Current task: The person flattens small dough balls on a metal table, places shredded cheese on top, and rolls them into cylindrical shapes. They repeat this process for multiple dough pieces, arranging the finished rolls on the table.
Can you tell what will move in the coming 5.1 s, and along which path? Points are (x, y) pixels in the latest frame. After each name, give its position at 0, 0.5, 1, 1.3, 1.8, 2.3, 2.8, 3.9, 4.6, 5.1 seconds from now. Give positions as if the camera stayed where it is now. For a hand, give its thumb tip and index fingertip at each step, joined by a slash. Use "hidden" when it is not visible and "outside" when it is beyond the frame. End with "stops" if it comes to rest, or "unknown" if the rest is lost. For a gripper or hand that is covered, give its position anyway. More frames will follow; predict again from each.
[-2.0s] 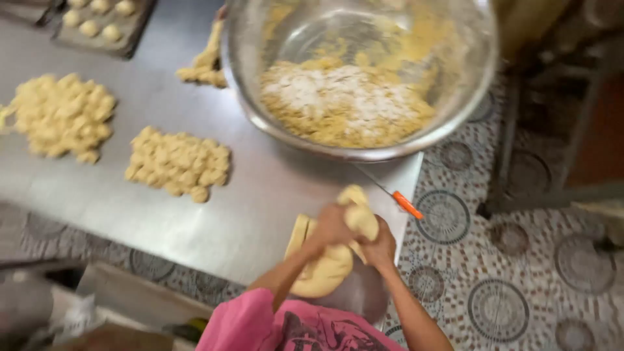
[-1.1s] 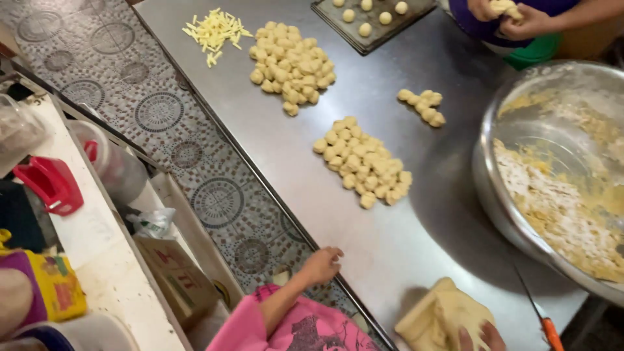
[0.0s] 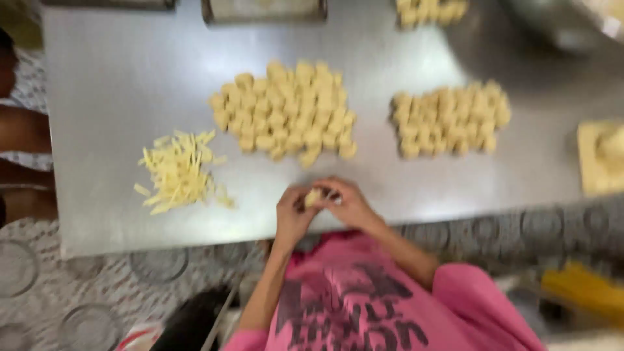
small dough piece: (313, 198) (290, 203) (288, 196) (287, 191) (287, 195) (289, 195) (289, 195) (286, 197) (286, 204) (356, 196)
shredded cheese strip: hidden hidden hidden hidden hidden (240, 160) (275, 178) hidden hidden hidden
left hand: (323, 204)/(311, 193) (278, 207)/(280, 202) (279, 206)/(284, 183) (274, 212)/(284, 197) (224, 169)/(227, 159) (244, 178)/(244, 174) (268, 181)/(265, 179) (281, 196)/(280, 180) (284, 209)/(281, 192) (299, 192)/(297, 180)
right hand: (315, 203)/(314, 183) (293, 207)/(294, 198) (288, 210)/(287, 184) (281, 220)/(285, 202) (270, 239)/(279, 211) (308, 200)/(311, 187) (307, 199)/(311, 191) (288, 196)/(288, 181) (281, 211)/(287, 195) (362, 201)/(363, 193)

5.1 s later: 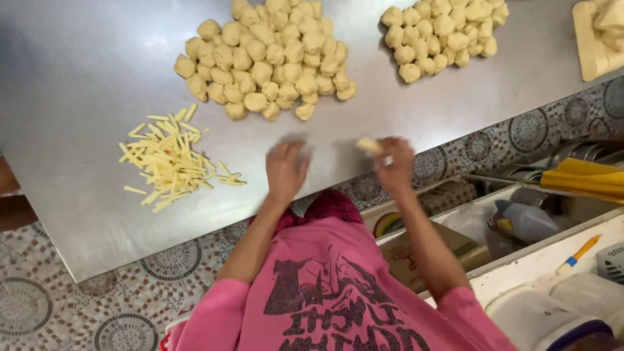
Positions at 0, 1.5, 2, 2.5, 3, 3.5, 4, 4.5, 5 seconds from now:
small dough piece: (369, 146) (380, 132) stops
small dough piece: hidden (292, 161) (294, 166) (293, 167) (296, 166) (296, 166) (291, 167) (291, 170) (279, 191)
shredded cheese strip: hidden hidden hidden hidden (201, 136) (290, 159) hidden hidden hidden
left hand: (309, 157)/(304, 144) (282, 182)/(285, 157) (292, 204)/(294, 187) (195, 137)/(194, 139) (208, 146)/(200, 146) (290, 163)/(288, 159) (284, 170)/(283, 155) (289, 174)/(284, 160) (268, 206)/(258, 186)
right hand: (377, 150)/(377, 142) (300, 185)/(295, 152) (297, 211)/(294, 182) (284, 207)/(291, 179) (315, 190)/(313, 177) (319, 170)/(317, 158) (289, 167)/(287, 151) (288, 176)/(289, 162) (267, 208)/(269, 173)

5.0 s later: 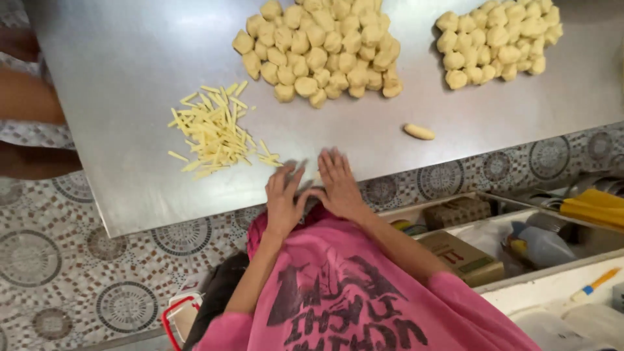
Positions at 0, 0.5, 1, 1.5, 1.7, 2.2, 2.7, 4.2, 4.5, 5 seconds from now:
small dough piece: (323, 175) (335, 176) (450, 124) stops
small dough piece: (284, 93) (284, 93) (308, 86) (324, 143) (324, 143) (324, 144) (327, 151) (328, 157) (328, 162) (330, 171)
left hand: (311, 188)/(306, 167) (300, 128)/(302, 116) (314, 89)/(301, 80) (321, 144)/(314, 139) (325, 161)/(327, 139) (324, 166)/(329, 147) (302, 165)/(304, 156) (321, 156)/(322, 147) (329, 168)/(324, 159) (332, 174)/(326, 169)
right hand: (308, 191)/(317, 157) (315, 195)/(316, 169) (452, 130)/(457, 114) (356, 161)/(347, 140) (334, 165)/(328, 141) (331, 170)/(331, 150) (326, 187)/(330, 162) (330, 162)/(330, 149) (326, 170)/(329, 158) (332, 173)/(332, 163)

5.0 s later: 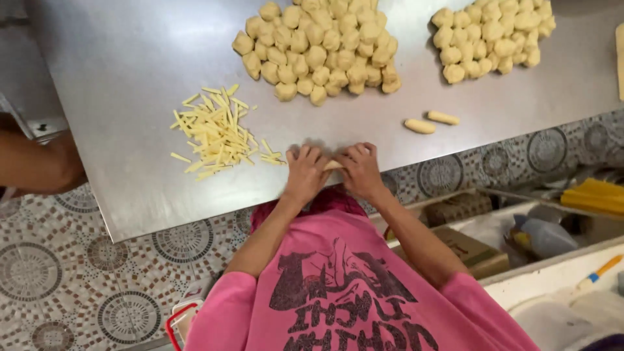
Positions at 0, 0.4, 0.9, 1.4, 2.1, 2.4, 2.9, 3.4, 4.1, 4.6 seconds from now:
small dough piece: (332, 165) (335, 163) (337, 161) (332, 166) (409, 135) (420, 138) stops
small dough piece: hidden hidden hidden hidden hidden (370, 120) (334, 158) (337, 143) (332, 143) (331, 141)
left hand: (335, 168)/(328, 163) (271, 188)/(268, 176) (354, 184)/(336, 152) (341, 172)/(337, 151) (394, 92)/(398, 76) (363, 125)/(364, 110) (338, 159)/(329, 149) (332, 146)/(328, 137) (329, 167)/(337, 149) (328, 178)/(332, 153)
right hand: (334, 167)/(334, 157) (303, 140)/(320, 107) (322, 189)/(329, 156) (359, 163)/(351, 144) (424, 148)/(428, 134) (373, 128)/(371, 112) (340, 153)/(334, 147) (339, 145)/(339, 136) (332, 173)/(334, 149) (333, 183)/(334, 157)

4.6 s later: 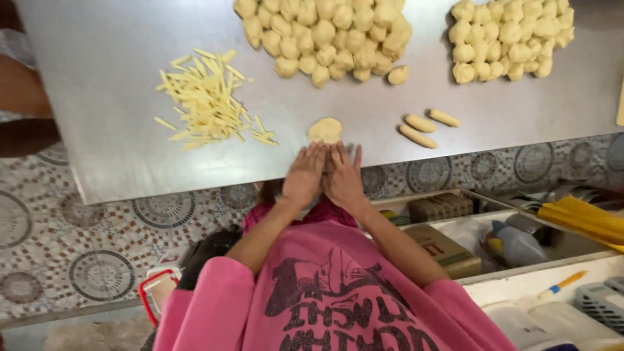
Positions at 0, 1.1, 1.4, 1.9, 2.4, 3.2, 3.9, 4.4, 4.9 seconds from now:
small dough piece: (325, 132) (334, 137) (329, 136) (327, 138) (324, 135) (318, 155) (321, 161) (388, 129) (454, 96)
small dough piece: (398, 75) (398, 75) (398, 75) (398, 75) (398, 75) (398, 75) (398, 75) (364, 100) (329, 125)
left hand: (317, 169)/(324, 145) (334, 138)/(331, 132) (324, 137)/(322, 122) (323, 140)/(321, 125) (325, 139)/(320, 119) (296, 175)/(293, 158) (292, 80)/(285, 57) (399, 82)/(403, 75) (334, 131)/(332, 113)
right hand: (321, 175)/(326, 149) (349, 146)/(350, 135) (331, 136)/(328, 123) (327, 140)/(329, 122) (324, 142)/(326, 126) (311, 182)/(321, 152) (315, 172)/(314, 144) (427, 148)/(430, 134) (345, 152)/(343, 123)

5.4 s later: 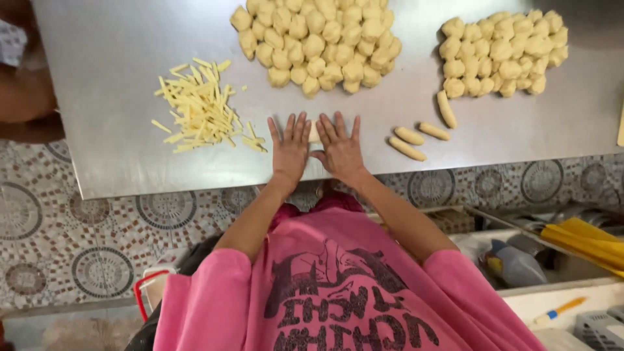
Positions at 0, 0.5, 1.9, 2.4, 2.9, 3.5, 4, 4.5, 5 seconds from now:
small dough piece: (314, 133) (313, 137) (317, 141) (313, 140) (311, 148) (304, 118) (327, 156) (399, 133) (399, 133)
small dough piece: hidden hidden hidden hidden hidden hidden (293, 84) (320, 127) (317, 144)
left hand: (305, 148)/(310, 123) (306, 173)/(314, 150) (312, 140)/(309, 131) (310, 139)/(311, 128) (310, 154)/(306, 136) (249, 147)/(249, 142) (297, 93)/(287, 83) (320, 134)/(315, 109) (313, 146)/(309, 136)
right hand: (312, 154)/(317, 122) (312, 177)/(313, 153) (320, 138)/(320, 133) (310, 143)/(311, 129) (306, 155)/(310, 138) (265, 126)/(292, 84) (323, 166)/(324, 153) (320, 134)/(321, 117) (325, 140)/(327, 134)

